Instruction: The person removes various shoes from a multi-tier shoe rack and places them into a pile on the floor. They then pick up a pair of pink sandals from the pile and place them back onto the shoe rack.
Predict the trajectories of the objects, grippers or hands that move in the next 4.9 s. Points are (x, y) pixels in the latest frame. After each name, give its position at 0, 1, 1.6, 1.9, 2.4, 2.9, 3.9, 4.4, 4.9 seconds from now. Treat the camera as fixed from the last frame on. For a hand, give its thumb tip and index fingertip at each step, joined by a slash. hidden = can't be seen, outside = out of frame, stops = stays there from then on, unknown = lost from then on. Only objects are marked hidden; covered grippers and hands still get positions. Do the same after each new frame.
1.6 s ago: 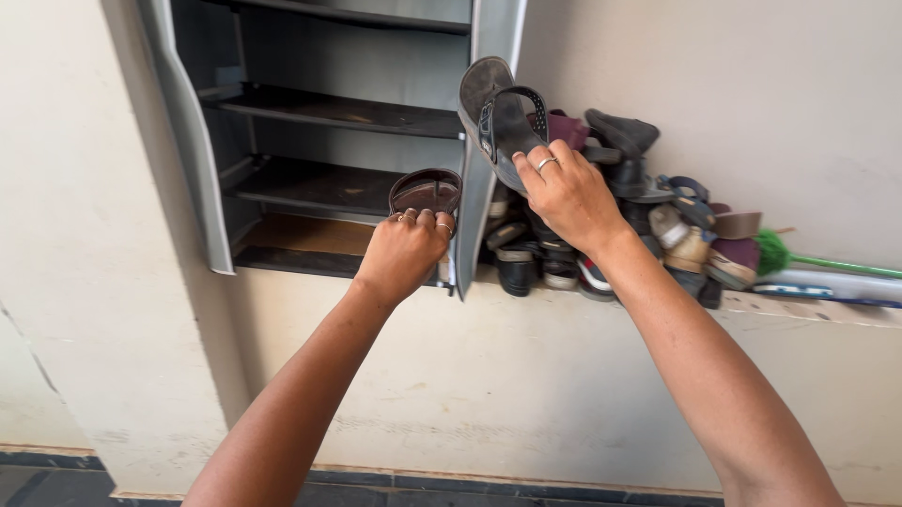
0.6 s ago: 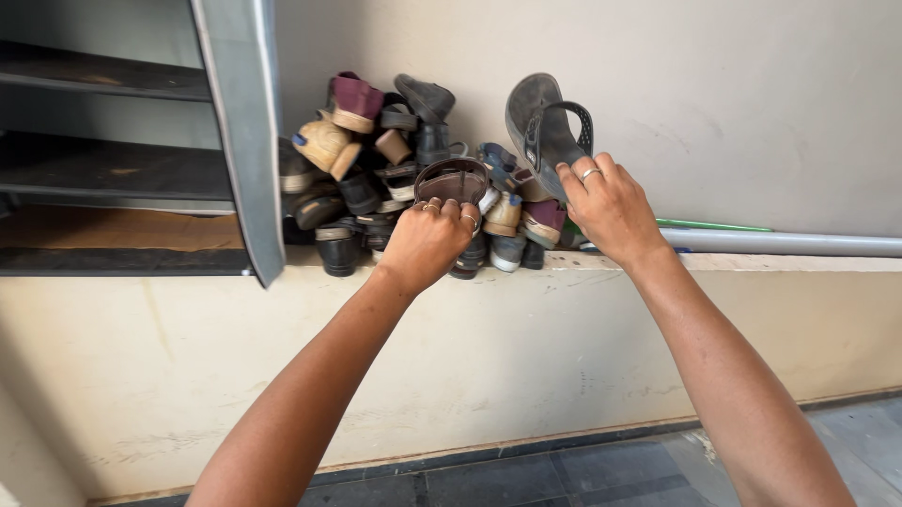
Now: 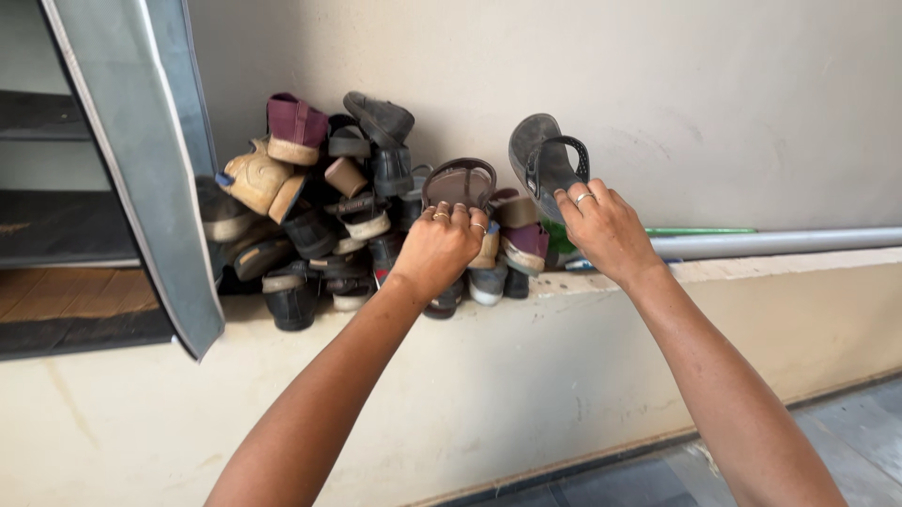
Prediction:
brown leather sandal: (458, 193) (451, 162) (443, 160) (443, 162) (452, 165) stops
gray flip-flop with black perforated strap: (548, 169) (519, 163) (506, 170) stops
left hand: (460, 232)/(466, 215) (460, 192)/(463, 173) (456, 190)/(460, 169) (451, 198)/(470, 167) (449, 212)/(475, 188) (412, 219)/(431, 195) (333, 215)/(326, 190) (331, 220)/(331, 200) (342, 219)/(334, 190)
right hand: (575, 215)/(561, 195) (541, 201)/(530, 181) (522, 194)/(520, 170) (526, 194)/(515, 165) (523, 196)/(515, 164) (509, 189)/(505, 156) (399, 206)/(407, 166) (376, 201)/(394, 175) (379, 205)/(381, 178)

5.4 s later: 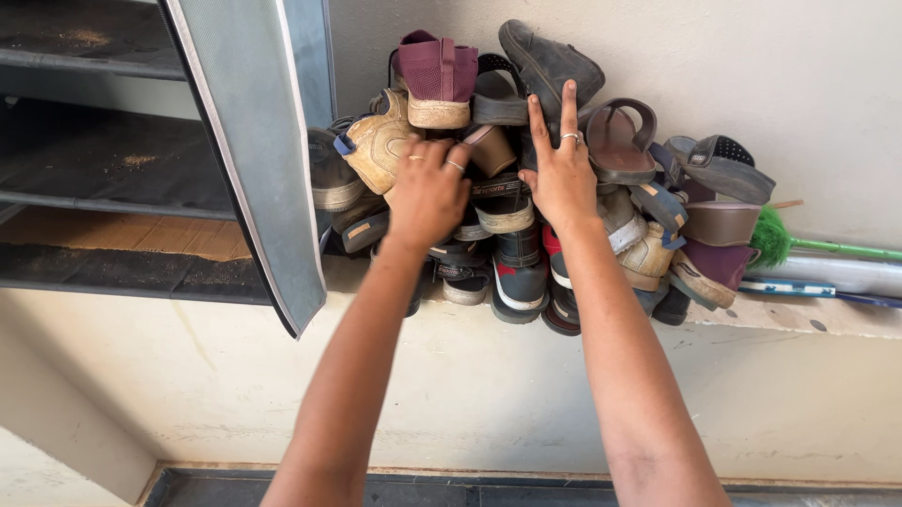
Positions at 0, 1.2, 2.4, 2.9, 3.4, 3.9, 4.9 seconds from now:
pink wedge sandal with bow: (489, 149) (489, 149) (489, 149) (489, 149) (485, 171) (479, 172) (470, 180)
left hand: (467, 183)/(467, 147) (508, 184)/(512, 143) (512, 204)/(486, 135) (502, 202)/(478, 141) (485, 210)/(460, 147) (480, 216)/(452, 146) (399, 188)/(443, 138)
right hand: (523, 175)/(533, 94) (522, 180)/(511, 110) (513, 215)/(525, 126) (507, 210)/(521, 118) (499, 214)/(520, 119) (498, 217)/(513, 124) (472, 226)/(452, 164)

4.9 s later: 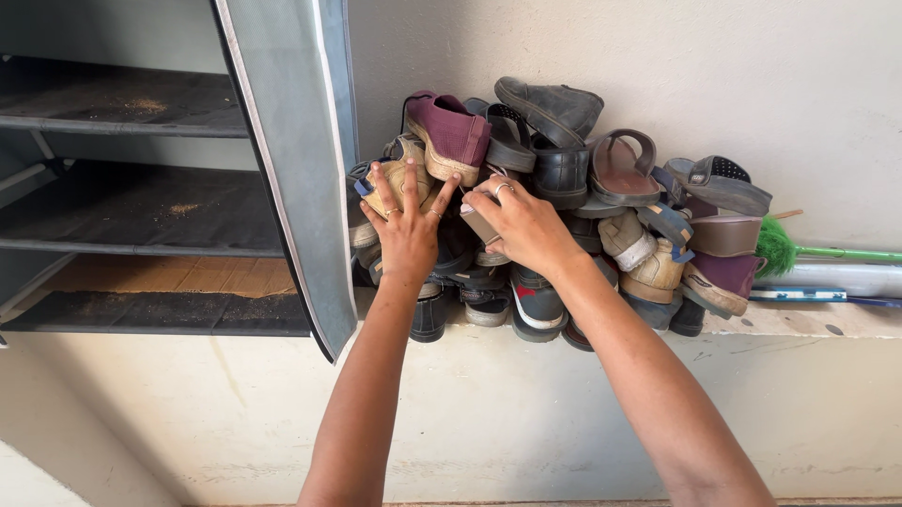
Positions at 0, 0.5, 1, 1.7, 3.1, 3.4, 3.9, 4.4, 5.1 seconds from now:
pink wedge sandal with bow: (486, 210) (497, 211) (486, 210) (478, 235) (481, 252) (513, 268) (564, 286) (751, 236) (662, 144)
left hand: (420, 221)/(459, 174) (449, 241)/(458, 168) (434, 226)/(453, 171) (425, 220)/(451, 177) (478, 274)/(446, 236) (483, 283)/(450, 241) (508, 296)/(485, 249) (634, 257)/(603, 198) (618, 180)/(592, 153)
right hand: (489, 251)/(469, 197) (499, 256)/(478, 198) (466, 279)/(449, 237) (465, 311)/(439, 269) (554, 261)/(576, 197) (576, 262)/(581, 204) (582, 269)/(582, 217) (647, 250)/(648, 216) (718, 253)/(748, 211)

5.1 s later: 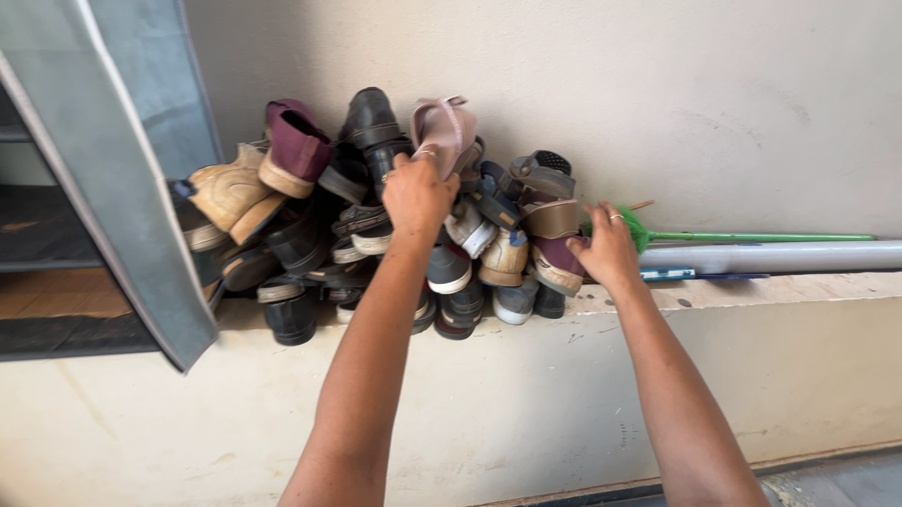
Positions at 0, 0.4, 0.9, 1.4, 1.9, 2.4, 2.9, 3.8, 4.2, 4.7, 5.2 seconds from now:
pink wedge sandal with bow: (441, 139) (439, 143) (441, 147) (444, 149) (443, 149) (440, 148) (439, 148) (436, 153) (433, 145) (421, 138) (423, 143)
pink wedge sandal with bow: (551, 217) (550, 212) (541, 203) (549, 208) (562, 189) (574, 188) (592, 197) (608, 166) (595, 160) (571, 153) (548, 146)
left hand: (453, 178)/(429, 156) (452, 178)/(430, 168) (452, 184)/(429, 173) (443, 182)/(430, 174) (443, 181)/(430, 178) (442, 182)/(426, 178) (442, 183)/(425, 178) (442, 208)/(418, 156) (434, 199)/(418, 151) (416, 196)/(406, 144) (428, 196)/(410, 141)
right hand: (567, 243)/(588, 204) (548, 231)/(576, 183) (533, 220)/(558, 165) (547, 217)/(568, 188) (562, 190)/(583, 163) (573, 213)/(565, 196) (590, 220)/(582, 203) (613, 193)/(629, 168) (603, 192)/(623, 173) (579, 188)/(603, 168) (557, 180)/(585, 162)

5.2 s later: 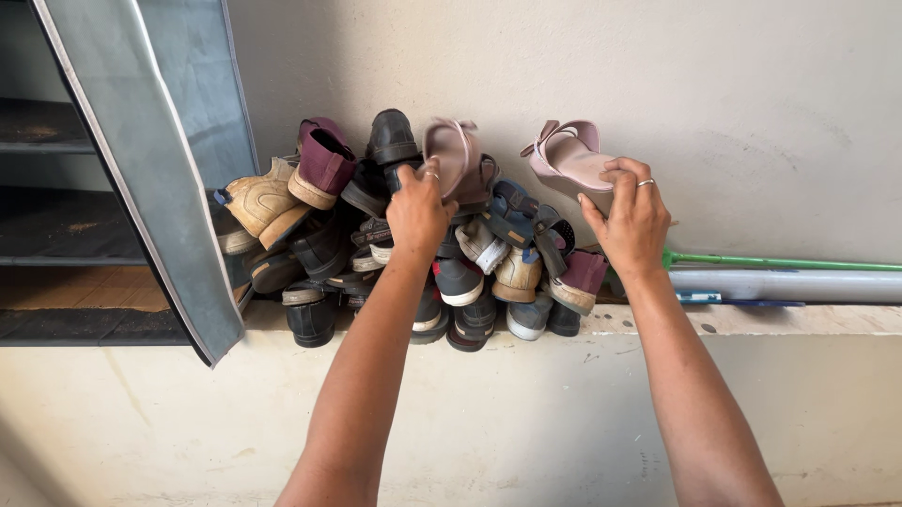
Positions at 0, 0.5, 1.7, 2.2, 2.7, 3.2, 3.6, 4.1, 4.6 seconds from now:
pink wedge sandal with bow: (450, 159) (457, 166) (468, 149) (469, 156) (470, 162) (469, 163) (461, 170) (454, 174) (450, 162)
pink wedge sandal with bow: (574, 163) (555, 134) (427, 143) (429, 147) (426, 146) (425, 144) (415, 144) (371, 142) (344, 142)
left hand: (454, 210)/(437, 157) (453, 219)/(443, 152) (459, 208)/(412, 155) (466, 210)/(420, 158) (465, 213)/(411, 157) (440, 209)/(417, 148) (414, 195)/(425, 162) (373, 200)/(381, 168) (350, 202)/(352, 173)
right hand: (583, 198)/(611, 179) (561, 167)/(598, 150) (451, 190)/(444, 167) (475, 198)/(466, 146) (433, 224)/(465, 179) (435, 227)/(464, 179) (439, 235)/(440, 182) (438, 226)/(437, 188) (451, 222)/(449, 178)

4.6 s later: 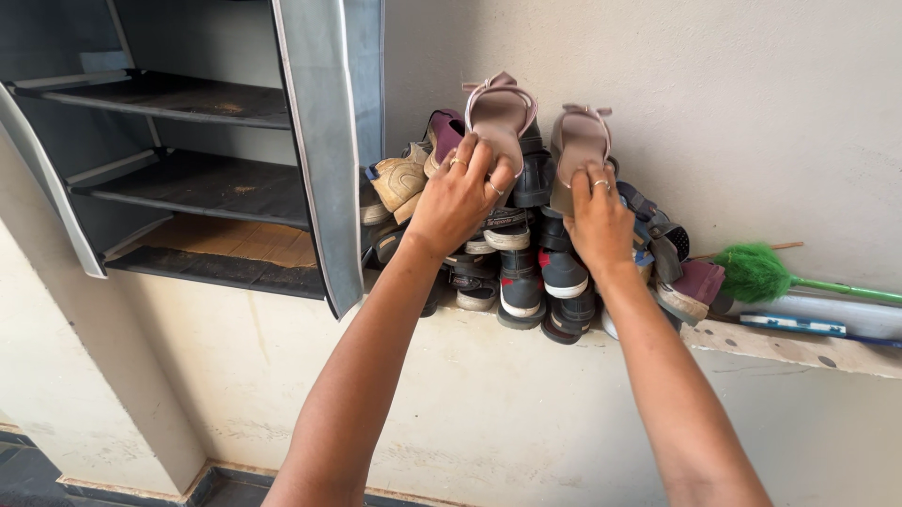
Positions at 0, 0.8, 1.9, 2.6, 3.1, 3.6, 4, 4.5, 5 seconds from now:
pink wedge sandal with bow: (579, 155) (496, 116) (244, 74) (116, 5) outside outside outside outside outside
pink wedge sandal with bow: (499, 128) (380, 94) (82, 74) outside outside outside outside outside outside
left hand: (494, 183)/(503, 156) (391, 161)/(396, 129) (127, 155)/(105, 114) (21, 85)/outside (25, 41)/outside (34, 20)/outside outside outside outside
right hand: (570, 213)/(578, 170) (502, 194)/(508, 136) (290, 167)/(247, 100) (182, 95)/(114, 20) (183, 53)/outside (186, 32)/outside (191, 15)/outside (246, 2)/outside (297, 9)/outside

